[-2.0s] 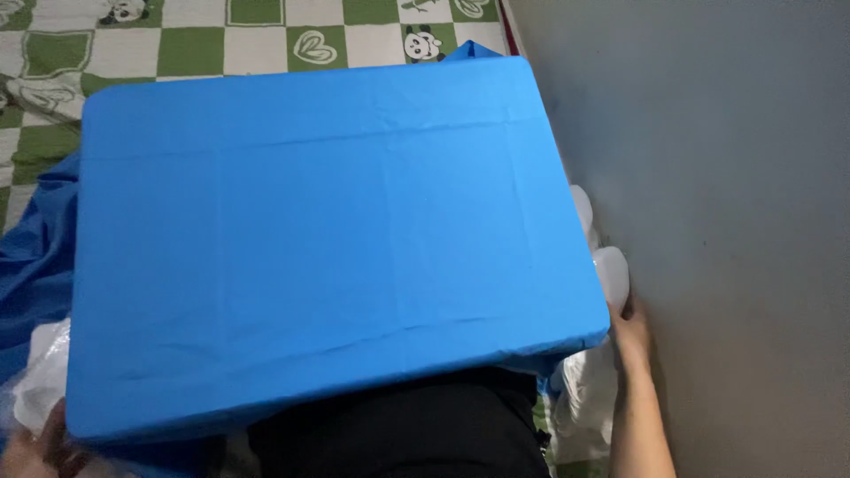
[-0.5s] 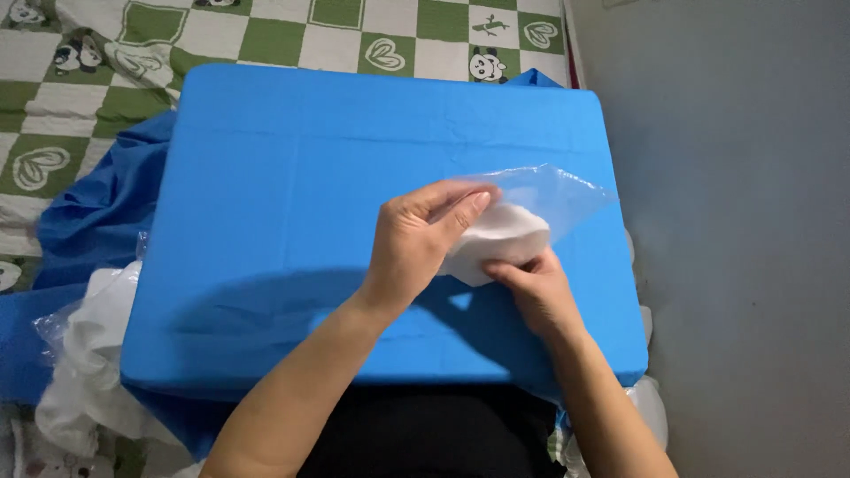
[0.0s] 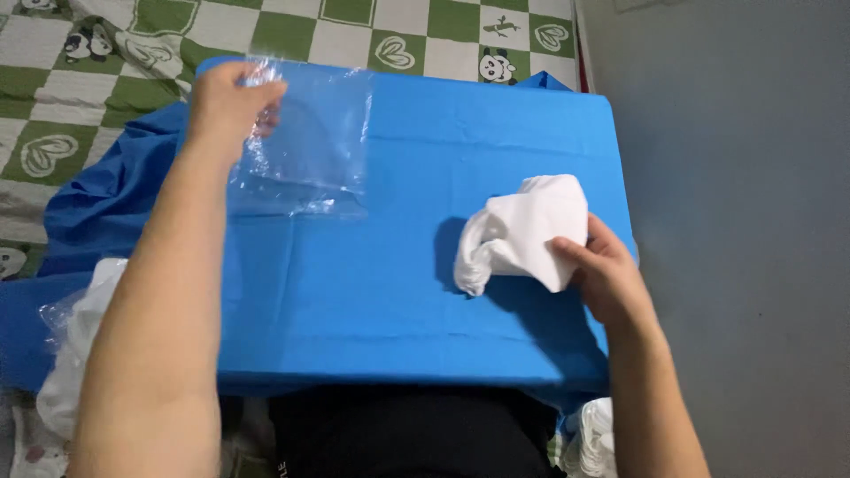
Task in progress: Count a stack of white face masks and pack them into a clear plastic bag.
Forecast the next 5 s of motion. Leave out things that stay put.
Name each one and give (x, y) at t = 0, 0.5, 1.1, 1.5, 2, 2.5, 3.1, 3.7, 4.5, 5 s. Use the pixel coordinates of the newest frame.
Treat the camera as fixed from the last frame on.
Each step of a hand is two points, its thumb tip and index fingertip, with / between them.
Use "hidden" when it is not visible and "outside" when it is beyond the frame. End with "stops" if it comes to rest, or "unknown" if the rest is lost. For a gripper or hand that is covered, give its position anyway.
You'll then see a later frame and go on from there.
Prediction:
clear plastic bag: (303, 139) (275, 141) stops
stack of white face masks: (527, 232) (554, 188) (582, 191) stops
white face mask: hidden hidden (591, 179) (595, 181) (465, 205) (463, 213) (467, 214) (467, 214) (467, 214) hidden
white face mask: hidden hidden hidden hidden hidden hidden hidden (591, 182) (598, 184) (490, 198)
left hand: (283, 83)/(275, 71) (422, 184)/(401, 128) (422, 196)/(425, 170) (409, 187)/(411, 162) (411, 206)/(409, 171) (399, 210)/(402, 201) (408, 210)/(403, 195) (409, 197)/(399, 189) (414, 196)/(415, 187) (438, 221)/(434, 177)
right hand: (554, 241)/(552, 207) (592, 185)/(610, 167) (614, 188)/(633, 174) (631, 186)/(632, 181) (511, 213)/(518, 181) (493, 221)/(484, 210) (593, 201)/(603, 178) (598, 204)/(635, 192) (644, 202)/(645, 200) (529, 222)/(541, 197)

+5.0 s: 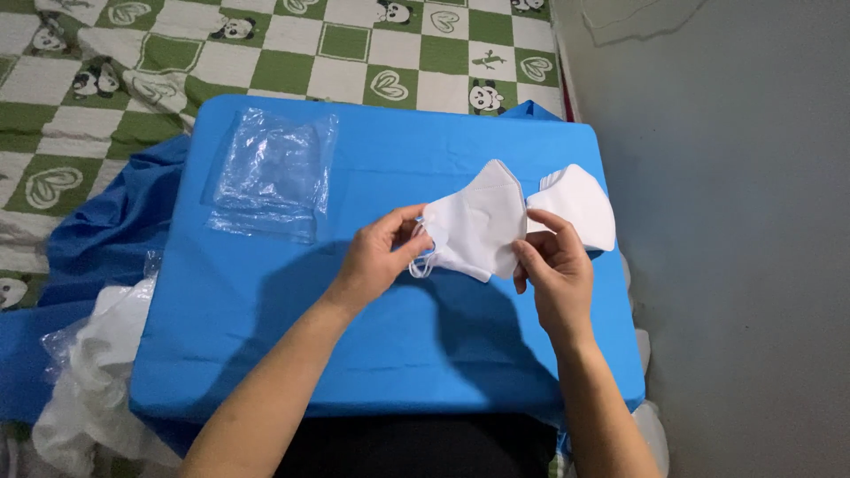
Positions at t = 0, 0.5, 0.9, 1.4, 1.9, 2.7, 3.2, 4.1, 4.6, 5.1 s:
white face mask: (481, 222) (462, 234) (459, 235) (459, 236) (460, 236) (460, 236) (460, 236) hidden hidden hidden
white face mask: hidden hidden hidden hidden (574, 207) (579, 205) (553, 210) (460, 234) stops
left hand: (431, 244)/(426, 202) (402, 235)/(409, 216) (399, 238)/(404, 223) (399, 234)/(400, 220) (407, 231)/(399, 214) (405, 230)/(401, 214) (433, 247)/(424, 195) (400, 239)/(407, 222) (408, 236)/(404, 217) (406, 230)/(403, 212)
right hand: (518, 243)/(528, 219) (499, 250)/(492, 229) (488, 252)/(483, 238) (500, 251)/(497, 232) (586, 218)/(616, 208) (615, 215)/(622, 204) (596, 223)/(600, 221) (491, 247)/(486, 229) (519, 243)/(517, 217) (586, 229)/(616, 213)

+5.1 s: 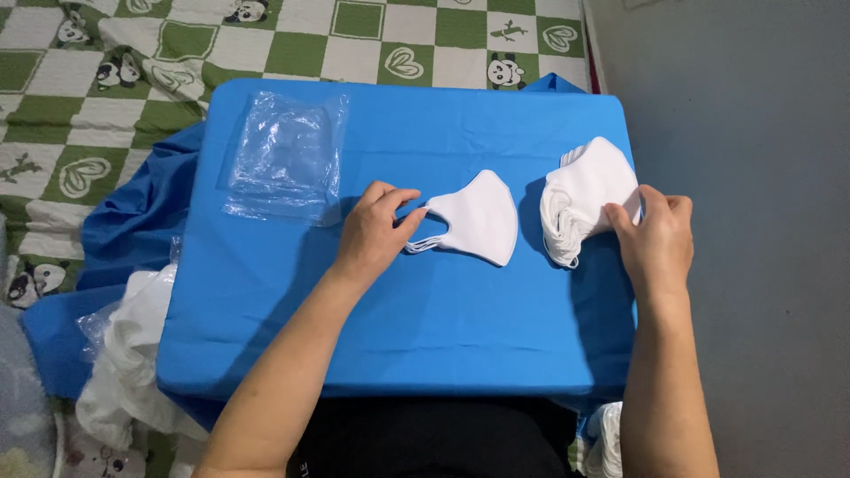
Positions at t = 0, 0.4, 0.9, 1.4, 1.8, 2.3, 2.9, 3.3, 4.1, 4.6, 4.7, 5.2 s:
white face mask: (599, 185) (599, 181) (557, 180) (486, 205) (481, 205) (484, 204) (486, 204) (487, 204) (478, 217) stops
left hand: (421, 213)/(418, 195) (420, 214)/(417, 196) (442, 219)/(433, 174) (414, 193)/(416, 169) (408, 200)/(408, 160) (415, 201)/(413, 159) (397, 186)/(419, 163) (410, 202)/(414, 180) (407, 214)/(419, 203) (404, 219)/(422, 200) (403, 219)/(424, 202) (417, 218)/(421, 191)
right hand: (612, 209)/(645, 192) (613, 212)/(643, 190) (598, 205)/(605, 202) (523, 231)/(537, 192) (514, 232)/(530, 192) (516, 232)/(535, 192) (518, 235)/(538, 194) (524, 234)/(541, 196) (510, 239)/(504, 222) (504, 238)/(499, 223) (504, 238)/(500, 223) (619, 203)/(646, 175)

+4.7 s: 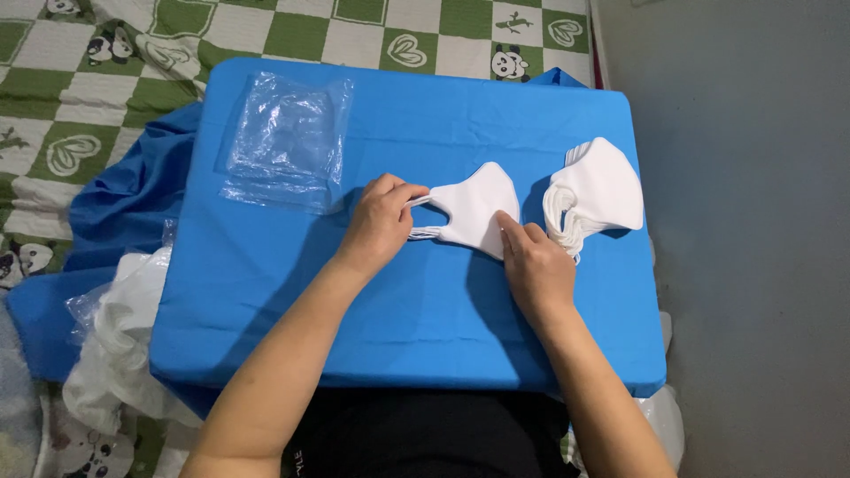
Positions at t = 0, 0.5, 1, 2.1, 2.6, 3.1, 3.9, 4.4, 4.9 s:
white face mask: hidden hidden (598, 181) (477, 210) stops
white face mask: hidden hidden hidden hidden hidden hidden (599, 184) (599, 185) (527, 211)
left hand: (403, 210)/(426, 193) (418, 210)/(423, 182) (418, 209)/(423, 183) (416, 200)/(427, 184) (415, 208)/(424, 194) (424, 211)/(422, 185) (429, 208)/(424, 182) (427, 210)/(425, 186) (473, 242)/(462, 177)
right hand: (506, 233)/(502, 218) (622, 201)/(650, 174) (620, 207)/(643, 186) (516, 227)/(514, 196) (509, 234)/(499, 219) (596, 209)/(601, 185) (617, 203)/(643, 183) (613, 207)/(626, 202) (555, 217)/(571, 216)

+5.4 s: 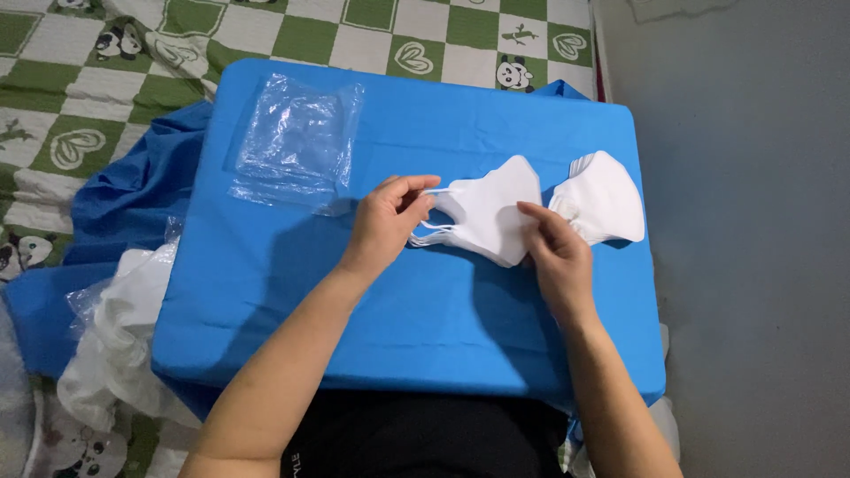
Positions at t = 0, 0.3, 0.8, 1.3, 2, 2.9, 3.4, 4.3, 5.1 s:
white face mask: hidden hidden hidden (603, 195) (595, 183) (483, 216) stops
left hand: (429, 198)/(435, 179) (420, 209)/(428, 190) (423, 216)/(427, 198) (431, 210)/(426, 188) (444, 205)/(445, 186) (425, 216)/(433, 195) (424, 217)/(432, 195) (431, 211)/(427, 187) (432, 212)/(428, 187)
right hand: (533, 227)/(528, 205) (516, 236)/(515, 208) (522, 238)/(516, 217) (610, 212)/(650, 196) (637, 200)/(638, 200) (516, 236)/(509, 214) (528, 236)/(517, 211) (627, 212)/(647, 209) (645, 221)/(651, 209)

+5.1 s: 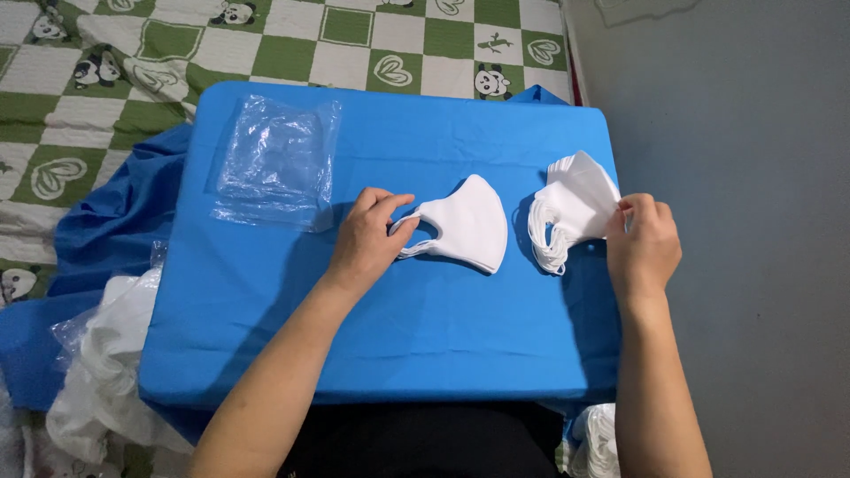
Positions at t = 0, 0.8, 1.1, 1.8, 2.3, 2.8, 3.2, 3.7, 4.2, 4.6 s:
white face mask: (584, 199) (483, 207) (470, 218) (466, 222) (466, 226) (466, 226) (466, 226) hidden hidden hidden
white face mask: hidden hidden hidden hidden hidden (584, 195) (537, 194) (471, 218) stops
left hand: (415, 222)/(411, 198) (435, 231)/(433, 183) (416, 215)/(421, 193) (399, 226)/(414, 207) (415, 225)/(414, 198) (419, 220)/(412, 191) (444, 231)/(426, 174) (409, 212)/(416, 193) (418, 231)/(417, 203) (406, 222)/(417, 206)
right hand: (624, 219)/(628, 207) (531, 228)/(538, 207) (518, 235)/(517, 207) (501, 245)/(491, 225) (584, 216)/(592, 189) (599, 217)/(624, 195) (582, 211)/(585, 204) (509, 237)/(516, 200) (499, 241)/(491, 220) (501, 241)/(490, 221)

